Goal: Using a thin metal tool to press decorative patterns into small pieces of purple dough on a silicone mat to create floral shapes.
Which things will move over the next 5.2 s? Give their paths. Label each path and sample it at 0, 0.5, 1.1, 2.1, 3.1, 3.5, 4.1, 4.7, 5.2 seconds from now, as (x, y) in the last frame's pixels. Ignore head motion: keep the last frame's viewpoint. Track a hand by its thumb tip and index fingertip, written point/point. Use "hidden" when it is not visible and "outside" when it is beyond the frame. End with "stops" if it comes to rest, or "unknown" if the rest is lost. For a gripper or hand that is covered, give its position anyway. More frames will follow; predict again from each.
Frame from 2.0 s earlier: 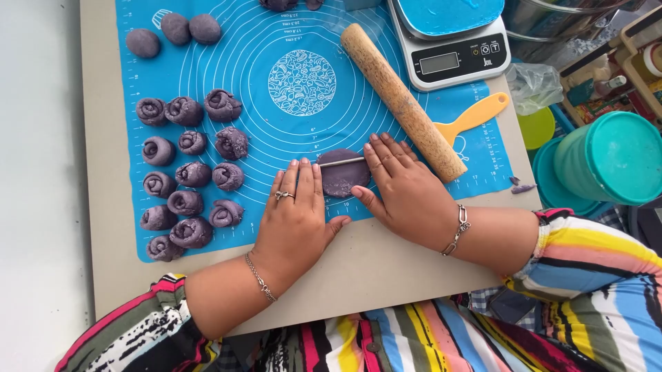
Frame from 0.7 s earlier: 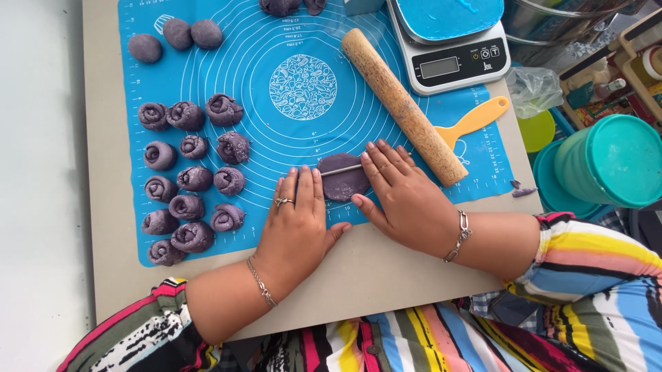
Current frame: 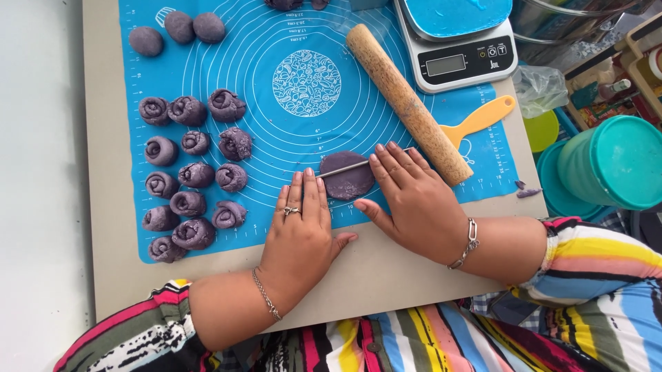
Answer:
left hand: (357, 234)/(322, 184) (358, 234)/(323, 186) (353, 219)/(318, 174) (355, 226)/(321, 185) (350, 206)/(313, 160) (358, 228)/(319, 182) (358, 230)/(320, 183) (354, 223)/(319, 183) (350, 212)/(314, 169)
right hand: (356, 204)/(367, 160) (358, 210)/(369, 168) (355, 195)/(365, 155) (353, 206)/(364, 164) (349, 186)/(356, 143) (351, 201)/(359, 157) (353, 208)/(360, 162) (354, 206)/(369, 166) (355, 189)/(369, 146)

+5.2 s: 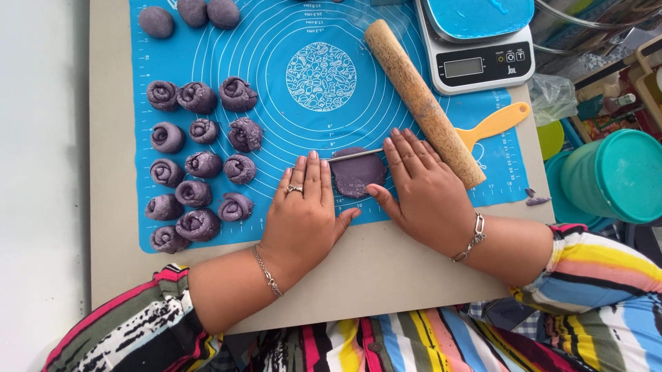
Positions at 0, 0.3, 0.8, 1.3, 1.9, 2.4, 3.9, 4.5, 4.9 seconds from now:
thin metal rod: (355, 155) (354, 157) (355, 157) (355, 165) (356, 168) (352, 158) (352, 166) (355, 159) (355, 177)
left hand: (360, 210)/(325, 165) (359, 208)/(326, 168) (357, 202)/(325, 166) (359, 212)/(327, 176) (361, 216)/(327, 183) (359, 206)/(321, 163) (368, 226)/(322, 177) (363, 216)/(330, 159) (371, 238)/(329, 185)
right hand: (368, 187)/(383, 144) (367, 188)/(383, 146) (366, 185)/(381, 146) (368, 194)/(383, 158) (369, 201)/(382, 163) (364, 186)/(377, 142) (368, 194)/(375, 157) (371, 177)/(375, 139) (371, 205)/(382, 170)

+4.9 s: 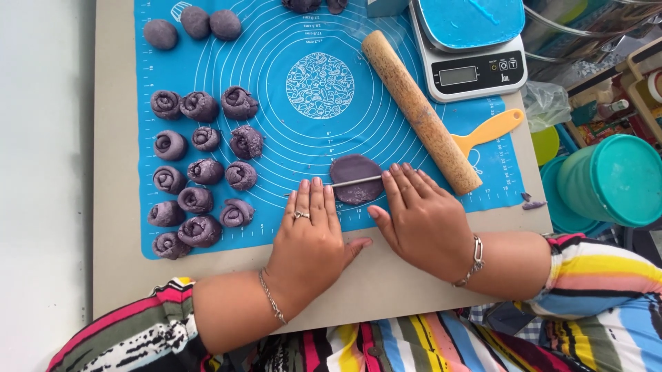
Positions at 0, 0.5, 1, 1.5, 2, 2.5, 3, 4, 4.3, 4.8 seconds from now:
thin metal rod: (355, 182) (354, 170) (352, 184) (352, 188) (351, 183) (347, 201) (346, 201) (345, 196) (341, 211) (342, 212)
left hand: (371, 242)/(329, 190) (361, 216)/(326, 169) (367, 233)/(325, 186) (367, 238)/(324, 186) (365, 228)/(325, 169) (370, 252)/(321, 195) (368, 245)/(317, 191) (365, 245)/(318, 181) (369, 256)/(317, 200) (370, 269)/(331, 207)
right hand: (370, 209)/(381, 175) (369, 193)/(380, 159) (370, 214)/(379, 180) (376, 216)/(383, 185) (371, 218)/(381, 176) (370, 239)/(379, 207) (369, 240)/(377, 206) (381, 216)/(375, 187) (385, 220)/(378, 208) (389, 216)/(378, 202)

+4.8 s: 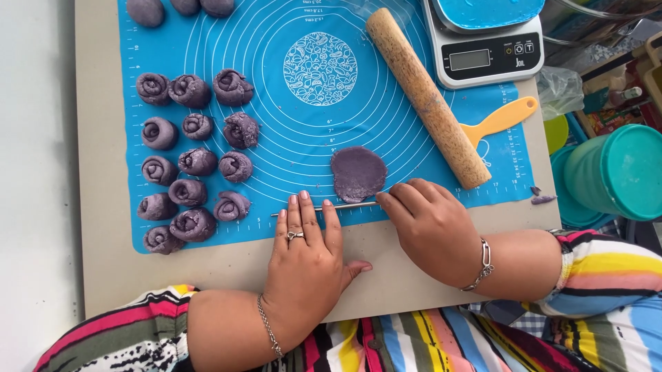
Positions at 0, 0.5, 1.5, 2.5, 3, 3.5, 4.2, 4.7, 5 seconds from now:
thin metal rod: (340, 207) (341, 206) (339, 194) (344, 176) (339, 182) (336, 189) (344, 185) (353, 190) (357, 189)
left hand: (370, 266)/(329, 201) (373, 276)/(334, 207) (372, 261)/(328, 185) (372, 240)/(329, 169) (367, 229)/(334, 163) (366, 242)/(327, 174) (370, 239)/(328, 174) (329, 225)/(347, 201) (329, 227)/(354, 204)
right hand: (390, 211)/(378, 196) (390, 199)/(379, 193) (381, 201)/(374, 189) (394, 204)/(378, 187) (388, 216)/(369, 191) (370, 230)/(359, 207) (402, 187)/(378, 178) (393, 155)/(381, 155) (390, 163)/(369, 151)

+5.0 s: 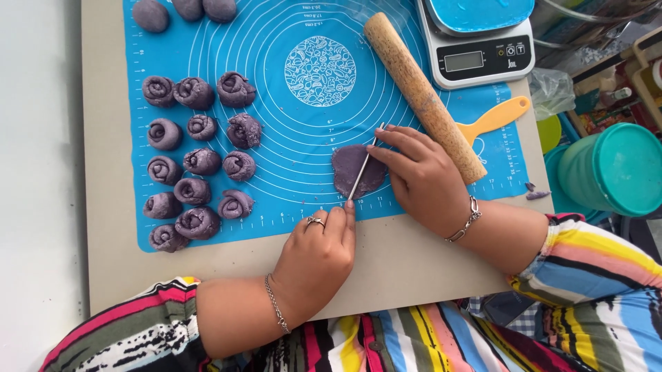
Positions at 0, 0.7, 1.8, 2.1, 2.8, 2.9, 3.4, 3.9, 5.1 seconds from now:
thin metal rod: (356, 186) (350, 186) (345, 180) (342, 180) (342, 179) (340, 179) (336, 179) (338, 180) (332, 181)
left hand: (329, 224)/(353, 201) (349, 227)/(351, 202) (346, 225)/(348, 197) (353, 232)/(346, 203) (350, 230)/(355, 201) (349, 228)/(354, 197) (343, 220)/(349, 202) (353, 223)/(351, 202) (341, 228)/(344, 201)
right hand: (388, 160)/(367, 149) (362, 181)/(341, 146) (357, 165)/(341, 148) (350, 179)/(328, 149) (353, 171)/(333, 147) (351, 176)/(330, 148) (342, 188)/(319, 150) (345, 187)/(325, 148) (340, 193)/(318, 150)

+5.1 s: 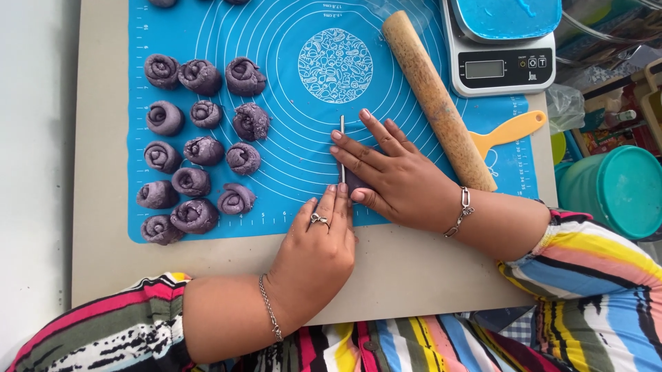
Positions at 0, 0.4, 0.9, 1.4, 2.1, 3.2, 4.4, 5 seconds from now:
thin metal rod: (343, 182) (348, 181) (345, 183) (339, 184) (335, 186) (355, 187) (357, 187) (352, 187)
left hand: (348, 232)/(353, 203) (357, 234)/(359, 199) (355, 236)/(357, 203) (350, 232)/(345, 203) (356, 239)/(350, 203) (337, 219)/(346, 203) (330, 230)/(356, 202) (335, 234)/(345, 200)
right hand: (352, 196)/(331, 148) (362, 182)/(341, 149) (358, 181)/(338, 150) (348, 195)/(328, 159) (373, 150)/(367, 122) (378, 163)/(357, 143) (387, 181)/(365, 152) (356, 198)/(337, 147)

